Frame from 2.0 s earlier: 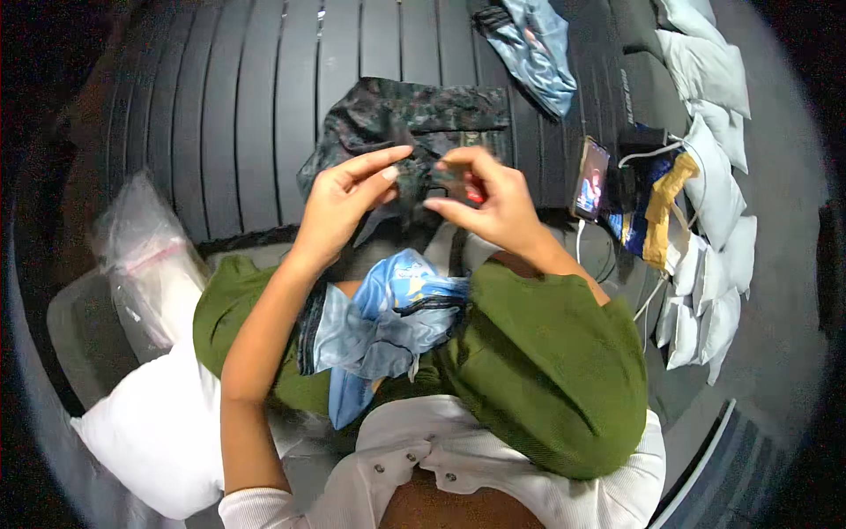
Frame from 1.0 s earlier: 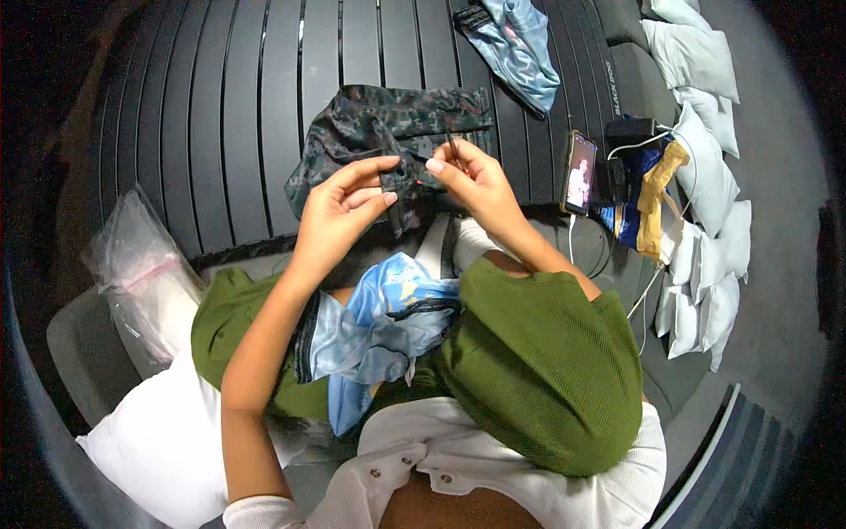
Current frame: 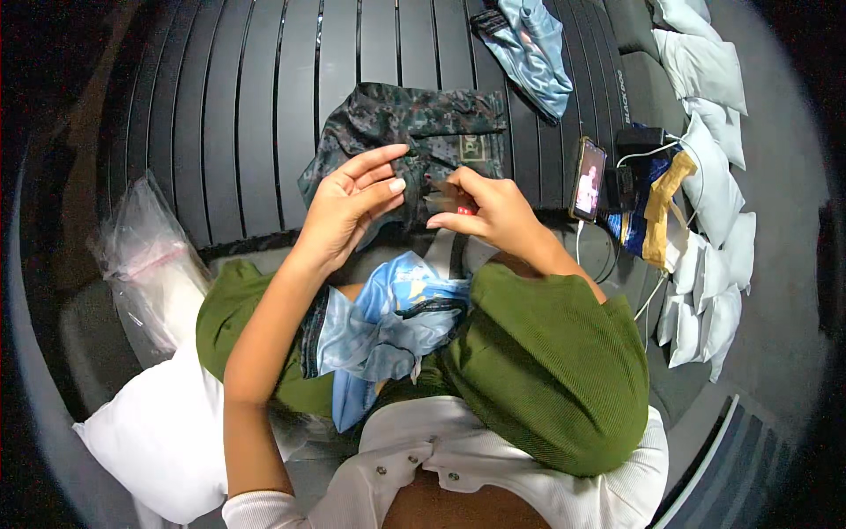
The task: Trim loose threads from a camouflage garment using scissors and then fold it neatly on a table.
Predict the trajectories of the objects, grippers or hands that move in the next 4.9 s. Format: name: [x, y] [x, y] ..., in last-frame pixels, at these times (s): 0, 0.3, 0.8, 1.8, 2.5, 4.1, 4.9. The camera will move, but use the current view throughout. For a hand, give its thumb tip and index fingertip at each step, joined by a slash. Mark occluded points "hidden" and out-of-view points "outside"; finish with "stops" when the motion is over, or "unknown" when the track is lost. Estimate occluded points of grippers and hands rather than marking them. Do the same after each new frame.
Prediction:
red-handled thread snips: [456, 204] [450, 194] [446, 188] [441, 192] [444, 190] [451, 182] [462, 171]
left hand: [400, 183]/[400, 149] [403, 188]/[403, 151] [402, 186]/[402, 150] [406, 185]/[404, 151] [388, 173]/[397, 160] [387, 170]/[388, 167] [383, 163]/[394, 153]
right hand: [434, 223]/[455, 191] [429, 215]/[453, 184] [429, 209]/[460, 183] [425, 215]/[456, 188] [421, 207]/[454, 182] [434, 197]/[460, 182] [447, 180]/[459, 155]

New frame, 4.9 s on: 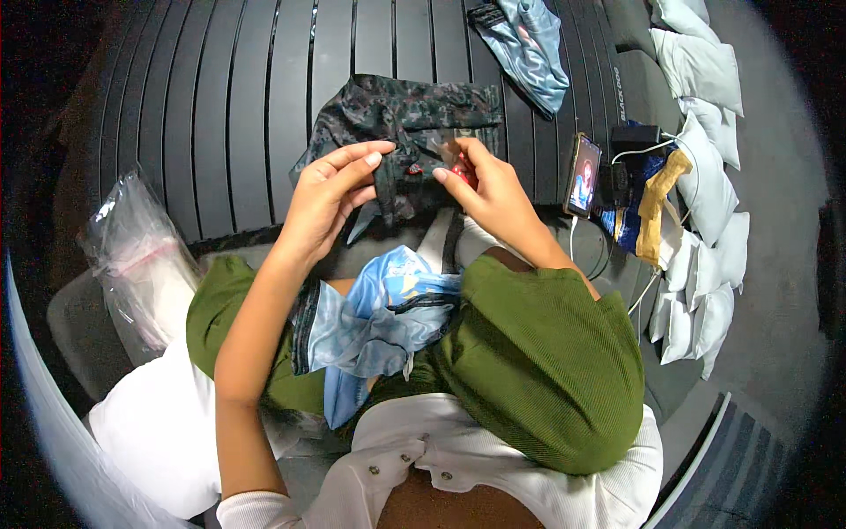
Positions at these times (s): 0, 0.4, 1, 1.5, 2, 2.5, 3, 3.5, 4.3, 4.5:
camouflage garment: [399, 130] [398, 128] [398, 130] [399, 131] [393, 122] [391, 121] [391, 126] [398, 131] [415, 136] [385, 132]
red-handled thread snips: [456, 164] [449, 177] [442, 191] [440, 180] [436, 181] [432, 181] [440, 180] [489, 154] [515, 106] [539, 120]
left hand: [375, 156]/[387, 146] [379, 161]/[386, 138] [378, 161]/[386, 131] [381, 164]/[387, 131] [388, 170]/[392, 136] [371, 167]/[391, 136] [372, 165]/[399, 144] [380, 163]/[388, 135] [347, 145]/[349, 124] [245, 111]/[242, 93]
right hand: [440, 174]/[452, 148] [437, 190]/[451, 170] [428, 205]/[455, 180] [428, 196]/[455, 177] [425, 200]/[451, 180] [420, 200]/[450, 180] [425, 195]/[454, 182] [490, 137]/[493, 150] [486, 109]/[509, 119] [518, 100]/[541, 112]

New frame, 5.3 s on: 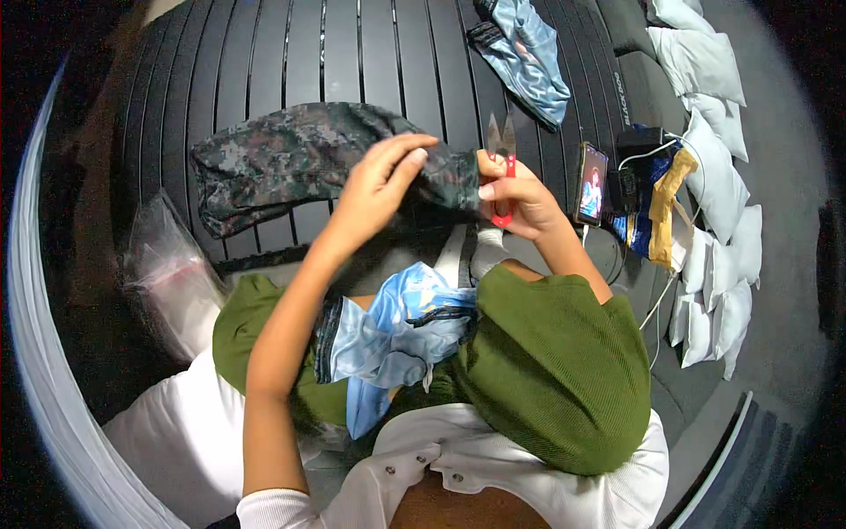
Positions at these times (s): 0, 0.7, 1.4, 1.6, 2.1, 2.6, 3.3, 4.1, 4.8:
camouflage garment: [330, 156] [322, 174] [321, 175] [319, 176] [281, 181] [260, 158] [264, 160] [285, 171] [318, 174]
red-handled thread snips: [502, 165] [509, 179] [502, 184] [515, 168] hidden hidden hidden [509, 155] [467, 202]
left hand: [418, 157]/[426, 144] [445, 208]/[441, 211] [450, 229]/[438, 235] [455, 231]/[445, 243] [394, 155]/[402, 156] [397, 168]/[406, 130] [406, 188]/[417, 142] [421, 181]/[420, 123] [430, 176]/[430, 148]
right hand: [485, 193]/[499, 177] [474, 218]/[511, 197] [471, 229]/[503, 206] [477, 212]/[511, 191] [772, 434]/[758, 441] [730, 496]/[763, 474] unknown

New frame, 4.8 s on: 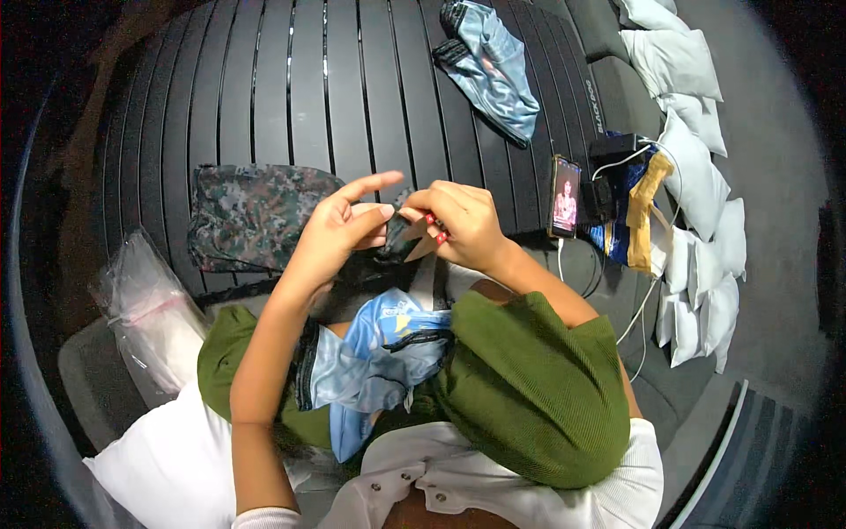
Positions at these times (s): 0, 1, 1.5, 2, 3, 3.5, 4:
camouflage garment: [284, 216] [274, 218] [272, 218] [274, 220] [268, 219] stops
red-handled thread snips: [430, 234] [430, 225] [426, 243] [441, 209] [426, 200] [427, 207] [419, 204]
left hand: [392, 211]/[392, 181] [396, 223]/[399, 212] [401, 234]/[403, 228] [392, 220]/[387, 221] [381, 208]/[381, 202] [378, 206]/[375, 201] [379, 216]/[379, 216]
right hand: [411, 212]/[417, 207] [411, 215]/[415, 208] [417, 231]/[411, 218] [410, 214]/[410, 199] [398, 221]/[406, 219] [397, 228]/[410, 211] [403, 223]/[387, 205]

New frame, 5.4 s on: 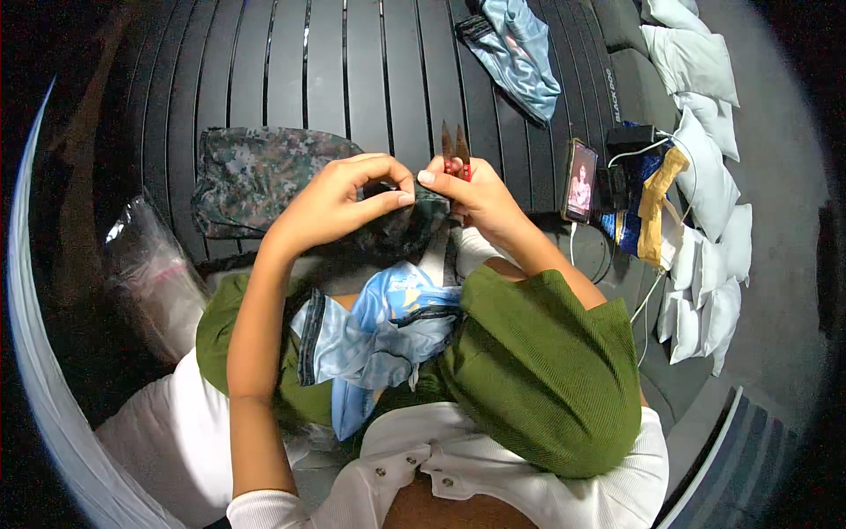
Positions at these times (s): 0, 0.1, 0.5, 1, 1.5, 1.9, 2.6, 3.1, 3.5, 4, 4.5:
red-handled thread snips: [456, 159] [456, 159] [457, 157] [473, 145] [452, 202] [452, 204] [451, 207] [448, 207] stops
left hand: [405, 200]/[401, 193] [408, 200]/[405, 197] [399, 176]/[407, 165] [405, 178]/[414, 158] [401, 180]/[406, 160] unknown
right hand: [424, 175]/[435, 190] [423, 173]/[436, 189] [426, 172]/[433, 184] [464, 152]/[465, 160] [435, 221]/[471, 205] [436, 223]/[474, 207] [436, 224]/[473, 211] [433, 225]/[471, 213] stops

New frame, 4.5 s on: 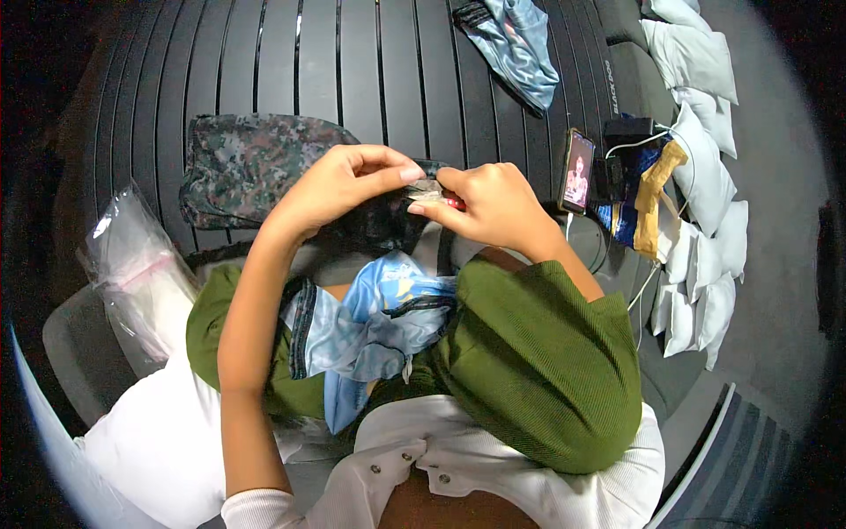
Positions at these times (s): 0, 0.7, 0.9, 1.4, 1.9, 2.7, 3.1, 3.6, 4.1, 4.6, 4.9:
red-handled thread snips: [439, 196] [438, 196] [438, 196] [440, 196] [438, 195] [441, 193] [439, 168] [411, 163] [400, 152] stops
left hand: [408, 175]/[414, 175] [408, 182]/[413, 182] [408, 182]/[411, 183] [408, 183]/[414, 176] [406, 181]/[410, 178] [400, 171]/[403, 174] [375, 141]/[379, 142] [372, 130]/[379, 132] [375, 132]/[380, 127] [383, 139]/[386, 128] [386, 143]/[388, 134]
right hand: [422, 212]/[462, 200] [422, 211]/[464, 200] [422, 211]/[465, 201] [422, 212]/[463, 199] [423, 212]/[465, 201] [426, 207]/[467, 196] [428, 185]/[462, 188] [403, 180]/[435, 185] [396, 169]/[428, 174] [393, 165]/[421, 161] [392, 165]/[417, 157]

